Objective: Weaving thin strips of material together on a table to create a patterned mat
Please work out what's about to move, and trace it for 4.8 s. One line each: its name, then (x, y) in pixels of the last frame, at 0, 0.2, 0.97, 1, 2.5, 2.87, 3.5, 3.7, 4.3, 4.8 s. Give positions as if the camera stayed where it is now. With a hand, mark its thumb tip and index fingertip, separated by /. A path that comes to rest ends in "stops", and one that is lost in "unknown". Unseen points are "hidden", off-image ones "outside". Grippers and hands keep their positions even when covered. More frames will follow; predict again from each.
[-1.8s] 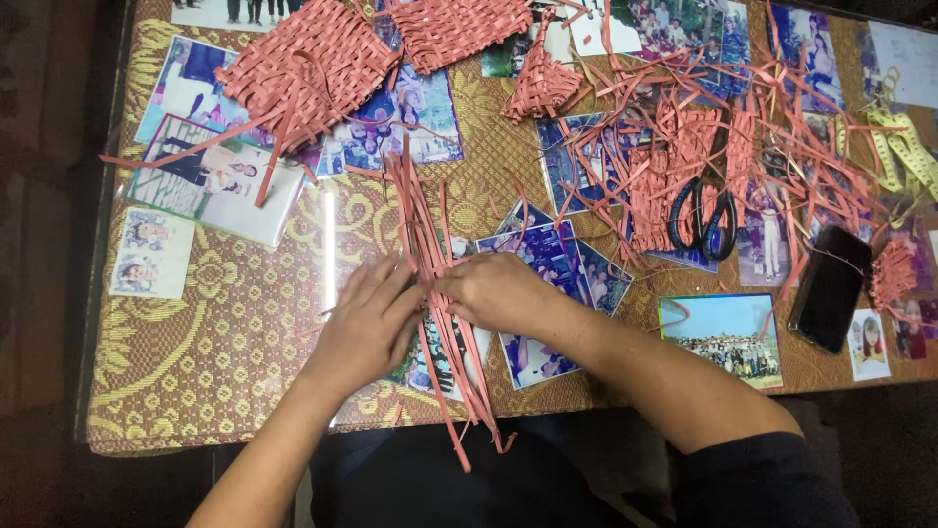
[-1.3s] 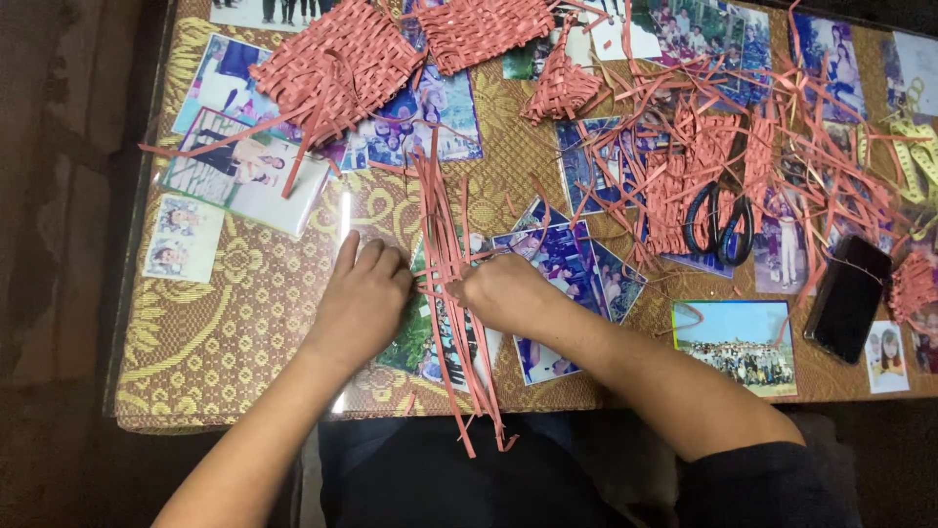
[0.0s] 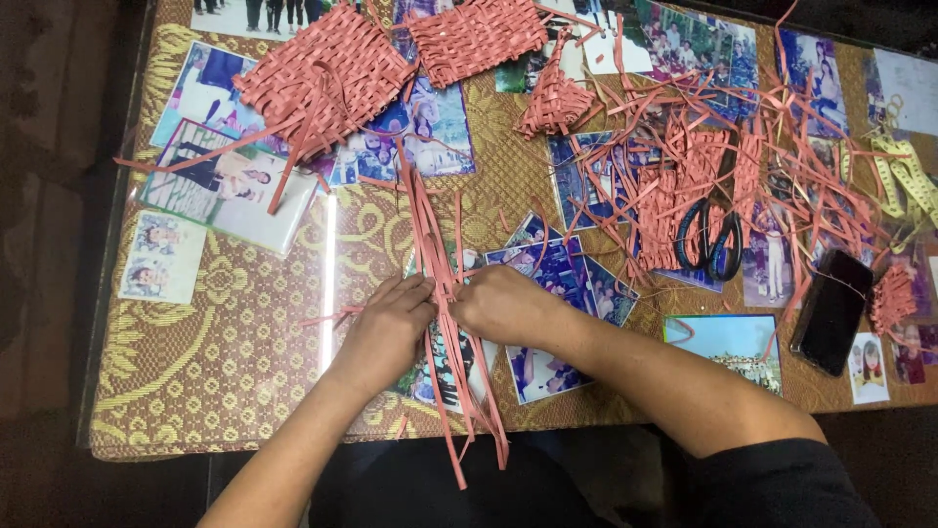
left hand: (426, 320)/(436, 313) (426, 318)/(440, 308) (428, 313)/(442, 303) (428, 313)/(441, 304) (425, 306)/(432, 306) (427, 303)/(440, 295) (430, 315)/(448, 297) (429, 315)/(449, 299) (435, 318)/(456, 290) (440, 318)/(461, 285)
right hand: (460, 317)/(472, 318) (460, 314)/(474, 316) (476, 314)/(465, 291) (475, 312)/(465, 291) (473, 296)/(472, 295) (471, 293)/(464, 289) (471, 299)/(463, 297) (476, 309)/(461, 299) (477, 307)/(484, 271) (466, 310)/(469, 273)

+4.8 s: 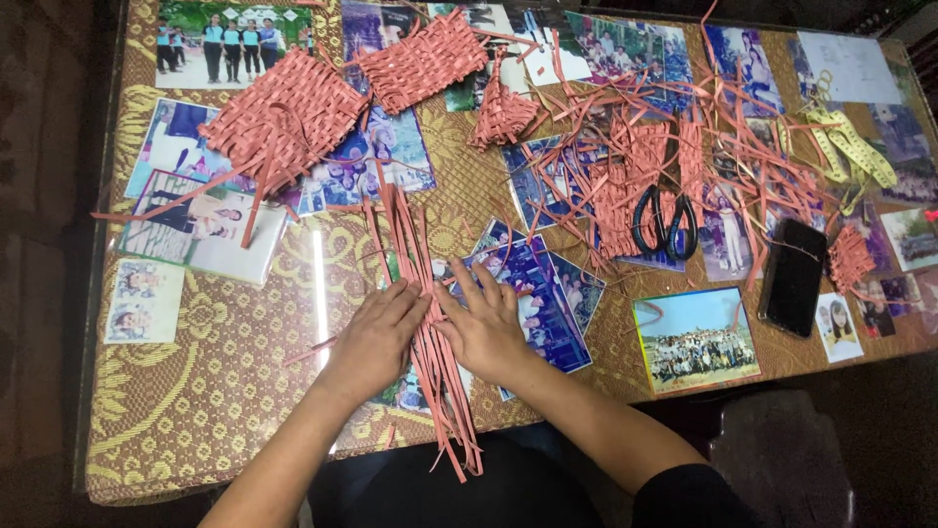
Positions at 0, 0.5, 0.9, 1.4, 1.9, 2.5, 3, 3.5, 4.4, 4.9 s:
single thin pink strip: hidden hidden hidden (585, 210) (916, 116) outside (493, 292) (453, 281) (439, 253) (429, 245)
left hand: (413, 334)/(430, 300) (439, 346)/(436, 296) stops
right hand: (436, 322)/(436, 287) (438, 328)/(432, 282) (598, 175)/(588, 176) (590, 206)/(589, 197) outside/(911, 90) outside/(917, 134) (508, 300)/(500, 300) (464, 283)/(461, 285) (451, 262)/(450, 264) (442, 248)/(429, 244)

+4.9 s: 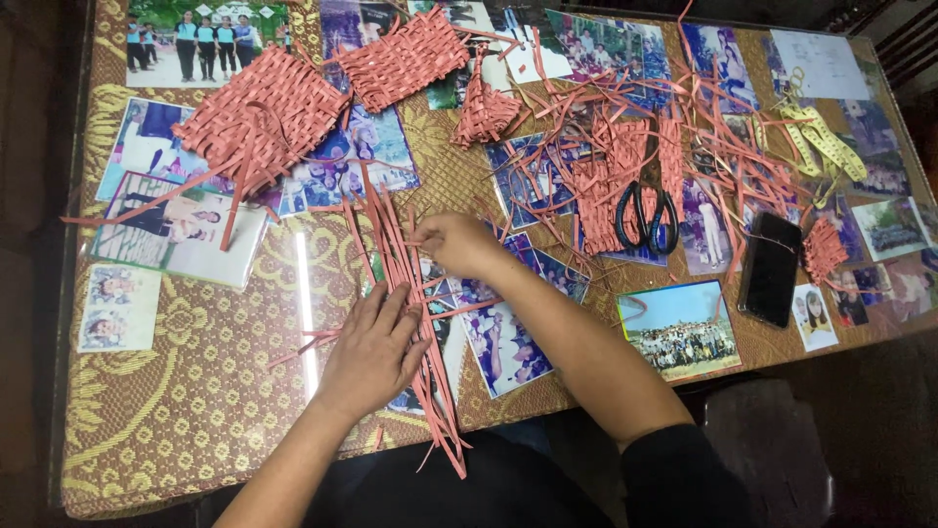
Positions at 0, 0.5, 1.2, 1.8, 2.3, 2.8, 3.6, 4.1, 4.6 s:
single thin pink strip: (415, 243) (420, 248) (418, 256) (416, 260) (417, 264) (419, 265) (418, 266) (402, 260) (402, 263)
right hand: (428, 246)/(414, 242) (434, 248)/(422, 246) (428, 256)/(419, 259) (421, 260)/(411, 261) (427, 259)/(417, 261) (428, 260)/(419, 263) (424, 265)/(423, 267) (402, 267)/(411, 259) (403, 272)/(415, 264)

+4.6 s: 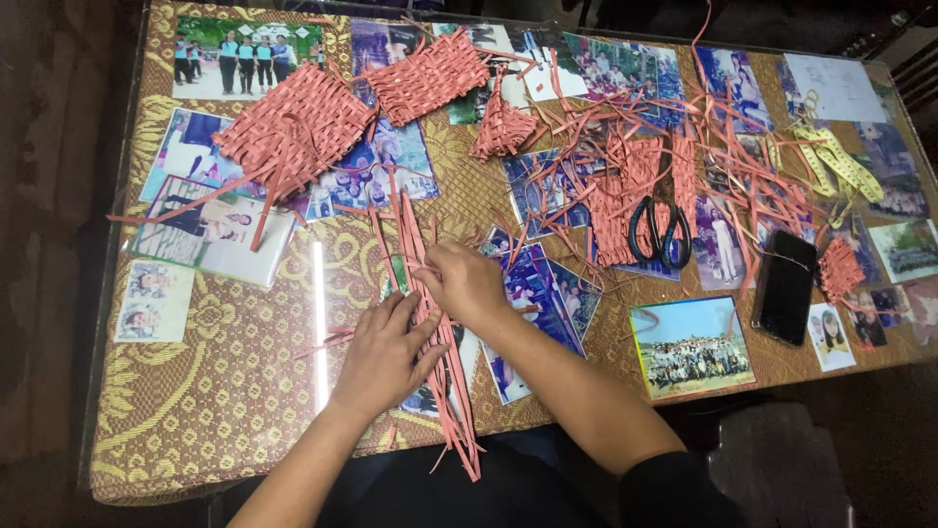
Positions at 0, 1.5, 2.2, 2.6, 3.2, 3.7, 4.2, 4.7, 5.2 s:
left hand: (444, 350)/(438, 319) (408, 234)/(403, 233) (403, 261)/(408, 255) (402, 262)/(402, 258) (397, 268)/(405, 257) (397, 272)/(405, 261) (413, 267)/(408, 258) (399, 266)/(388, 218) (446, 363)/(409, 313)

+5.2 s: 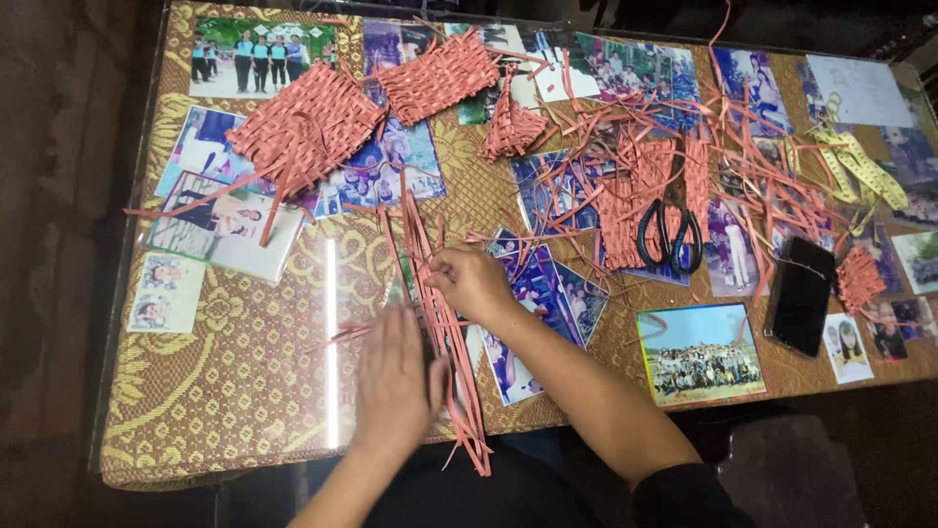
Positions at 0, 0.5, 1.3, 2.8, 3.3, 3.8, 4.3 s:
left hand: (445, 360)/(409, 308) (461, 357)/(437, 312) (459, 359)/(435, 309) (465, 368)/(422, 326) (465, 366)/(424, 326) (383, 263)/(379, 254) (361, 232)/(366, 248)
right hand: (425, 279)/(433, 272) (435, 284)/(433, 269) (459, 265)/(450, 269) (445, 266)/(441, 266) (419, 276)/(442, 277) stops

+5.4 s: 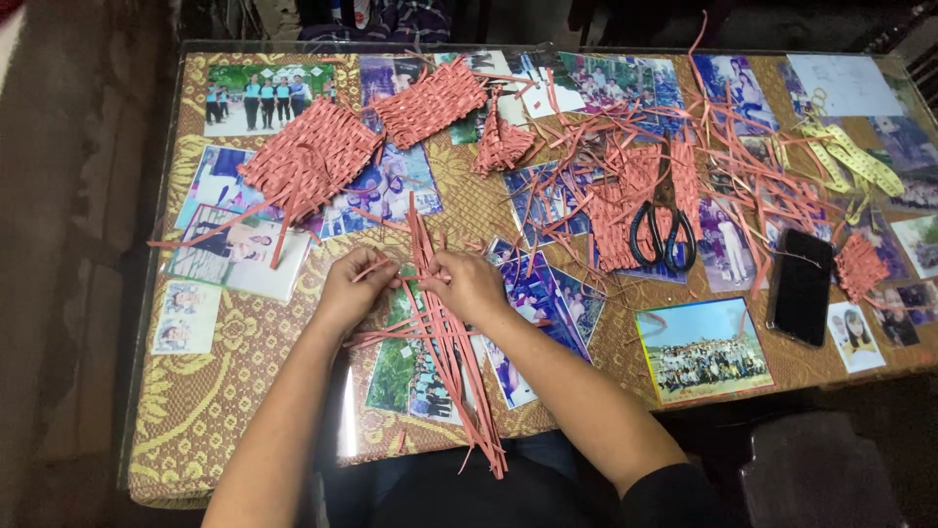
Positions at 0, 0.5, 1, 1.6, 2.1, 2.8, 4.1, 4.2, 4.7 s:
single thin pink strip: (425, 277) (427, 275) (424, 275) (444, 281) (436, 281) (433, 286) (408, 307) (396, 308) (388, 315)
left hand: (394, 271)/(392, 271) (407, 281)/(393, 241) (469, 363)/(437, 324) (473, 356)/(435, 313) stops
right hand: (421, 288)/(431, 275) (423, 288)/(431, 274) (419, 287)/(430, 275) (465, 293)/(463, 282) (444, 282)/(445, 280) (463, 276)/(465, 275) (465, 285)/(469, 288) (461, 289)/(465, 291) (446, 312)/(443, 299)

